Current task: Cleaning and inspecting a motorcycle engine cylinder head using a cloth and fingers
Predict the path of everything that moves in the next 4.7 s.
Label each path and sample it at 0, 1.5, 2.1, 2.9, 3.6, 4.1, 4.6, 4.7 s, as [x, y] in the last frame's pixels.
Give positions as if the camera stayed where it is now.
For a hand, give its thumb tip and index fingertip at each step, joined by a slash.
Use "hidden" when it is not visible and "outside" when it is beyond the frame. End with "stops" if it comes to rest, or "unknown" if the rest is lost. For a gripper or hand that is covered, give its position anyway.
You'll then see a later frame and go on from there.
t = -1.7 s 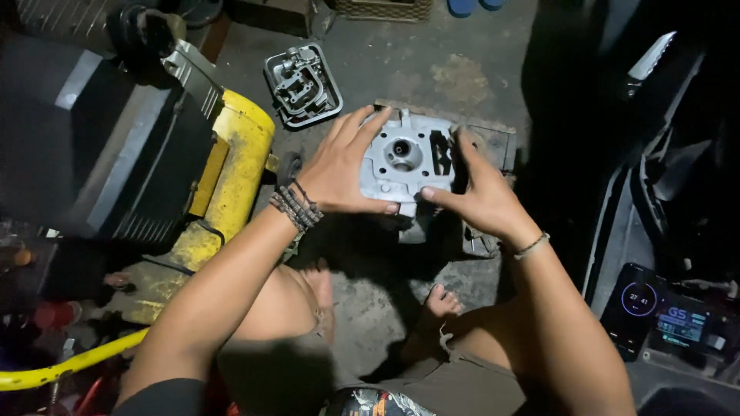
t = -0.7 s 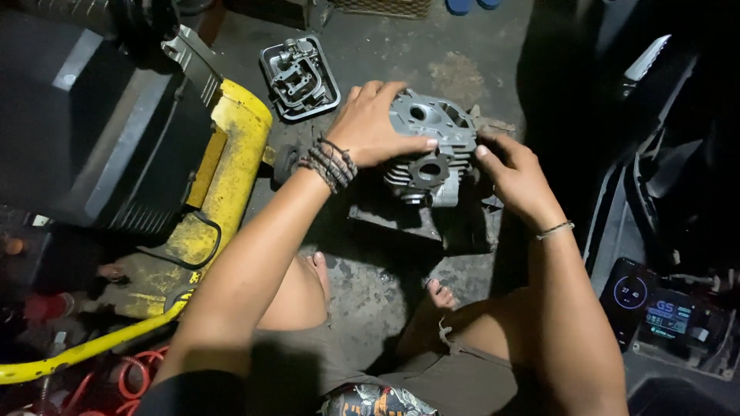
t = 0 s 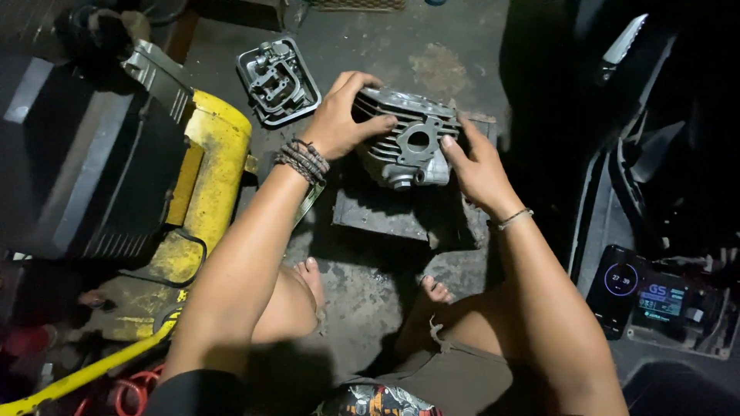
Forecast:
finned metal cylinder head: [407, 139] [409, 156] [418, 165] [426, 138] stops
small yellow paste tube: hidden hidden [482, 169] [451, 156] [420, 173] stops
small white tube cap: hidden hidden hidden [442, 144] [440, 165] [443, 169] stops
left hand: [396, 120]/[382, 88] [380, 148]/[360, 90] [394, 123]/[397, 99] [415, 154]/[418, 140] [424, 184]/[428, 161] [430, 185]/[423, 168] [427, 186]/[428, 171] [426, 187]/[423, 168]
right hand: [443, 138]/[458, 110] [449, 189]/[444, 176] [477, 174]/[480, 159] [442, 163]/[456, 140] [427, 169]/[443, 160] [436, 168]/[448, 172] [441, 178]/[441, 161] [436, 180]/[441, 158]

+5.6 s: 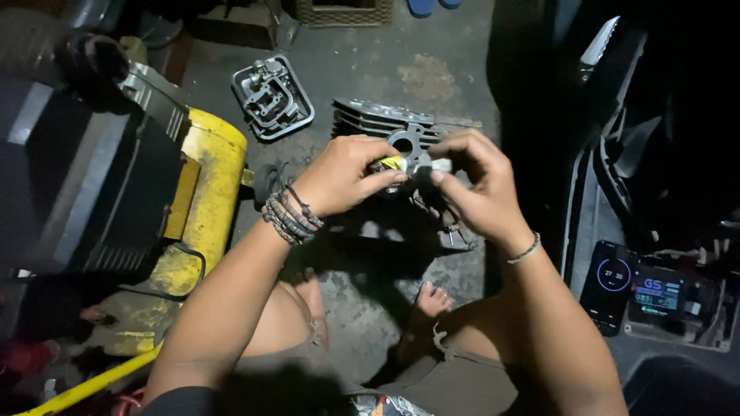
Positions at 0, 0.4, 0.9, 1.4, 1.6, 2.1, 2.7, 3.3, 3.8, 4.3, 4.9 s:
finned metal cylinder head: [387, 133] [387, 133] [387, 133] [387, 133] [400, 154] [397, 152] stops
small yellow paste tube: [393, 164] [403, 143] [424, 152] [438, 146] [445, 144] [445, 150] [439, 153] [435, 153] [441, 155] [437, 162] [436, 161]
small white tube cap: [439, 166] [456, 161] [458, 166] [469, 160] [473, 155] [470, 158] hidden hidden hidden hidden hidden
left hand: [400, 174]/[402, 162] [407, 154]/[418, 123] [426, 170]/[424, 146] [424, 168]/[423, 136] [393, 142]/[387, 100] [394, 150]/[385, 95] stops
right hand: [433, 171]/[434, 154] [450, 162]/[437, 154] [436, 156]/[440, 151] [445, 148]/[448, 146] [443, 145]/[448, 143] [443, 153]/[446, 154] [437, 158]/[448, 163] [433, 157]/[446, 160] [437, 156]/[450, 160] [435, 167]/[453, 170] [432, 168]/[449, 170]

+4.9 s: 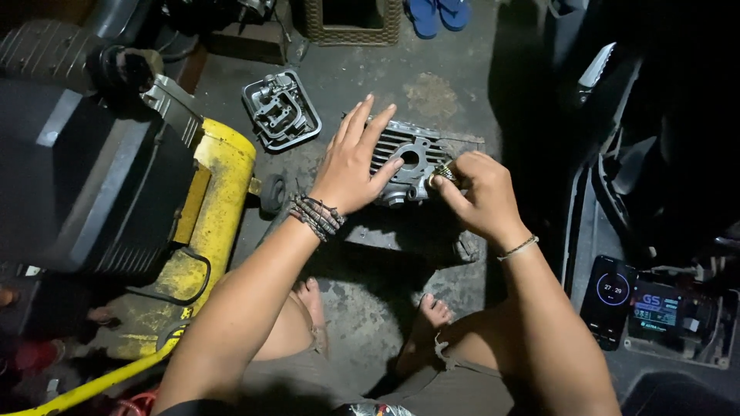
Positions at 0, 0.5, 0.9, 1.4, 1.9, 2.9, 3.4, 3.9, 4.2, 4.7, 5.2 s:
finned metal cylinder head: [404, 162] [403, 162] [403, 163] [405, 162] [403, 162] [403, 163] [403, 163] [388, 139] stops
small yellow paste tube: [441, 174] [437, 176] [441, 178] [444, 181] [448, 180] [443, 178] [453, 171] [451, 160] [423, 181] [399, 181] [409, 179]
left hand: [400, 163]/[393, 109] [400, 163]/[394, 109] [400, 163]/[394, 108] [400, 164]/[393, 109] [399, 163]/[393, 110] [399, 162]/[392, 109] [400, 162]/[393, 109] [433, 183]/[435, 135] [434, 199]/[440, 160] [411, 191]/[409, 167] [413, 193]/[412, 169]
right hand: [437, 181]/[453, 184] [434, 182]/[447, 183] [436, 182]/[450, 185] [441, 186]/[454, 188] [445, 187]/[458, 188] [441, 184]/[454, 186] [452, 174]/[465, 179] [463, 158]/[449, 171] [449, 173]/[421, 187] [422, 187]/[426, 155] [415, 186]/[419, 168]

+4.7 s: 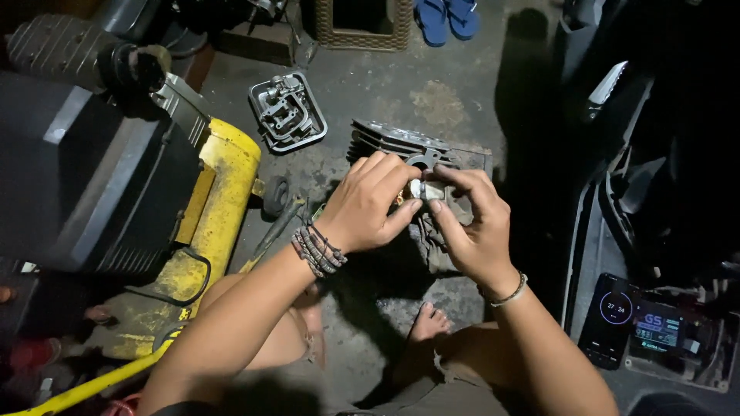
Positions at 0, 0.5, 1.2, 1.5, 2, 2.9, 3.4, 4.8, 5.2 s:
finned metal cylinder head: [402, 148] [402, 148] [402, 148] [402, 148] [402, 148] [402, 148] [416, 174] stops
small yellow paste tube: [408, 192] [418, 190] [426, 197] [425, 198] [425, 199] [428, 199] [463, 206] hidden hidden
small white tube cap: [434, 191] [432, 191] [438, 186] [437, 187] [438, 195] [438, 198] [476, 203] hidden hidden
dirty grey cloth: [435, 243] [435, 243] [435, 243] [435, 243] [435, 243] [435, 243] [435, 243] [443, 216] [458, 169]
left hand: [420, 202]/[419, 178] [422, 204]/[421, 180] [427, 213]/[426, 187] [427, 213]/[425, 187] [426, 211]/[424, 188] [430, 210]/[432, 189] [378, 145]/[371, 108] [397, 142]/[397, 121] [398, 143]/[398, 122]
right hand: [431, 199]/[437, 167] [424, 197]/[429, 180] [442, 192]/[443, 202] [438, 195]/[439, 199] [435, 197]/[440, 200] [430, 207]/[441, 194] [475, 200]/[477, 199] [446, 225]/[443, 218] [513, 183]/[482, 157]

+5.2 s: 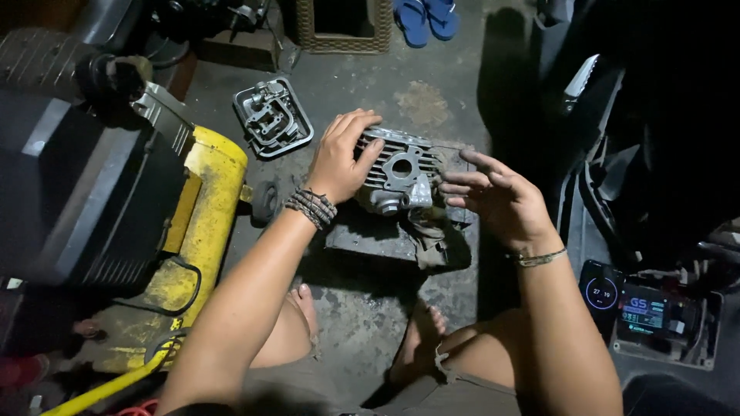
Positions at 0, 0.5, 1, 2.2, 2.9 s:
right hand: [495, 177]/[465, 153] [420, 241]/[432, 182] [414, 231]/[431, 181] [409, 213]/[429, 173] [405, 225]/[419, 181]

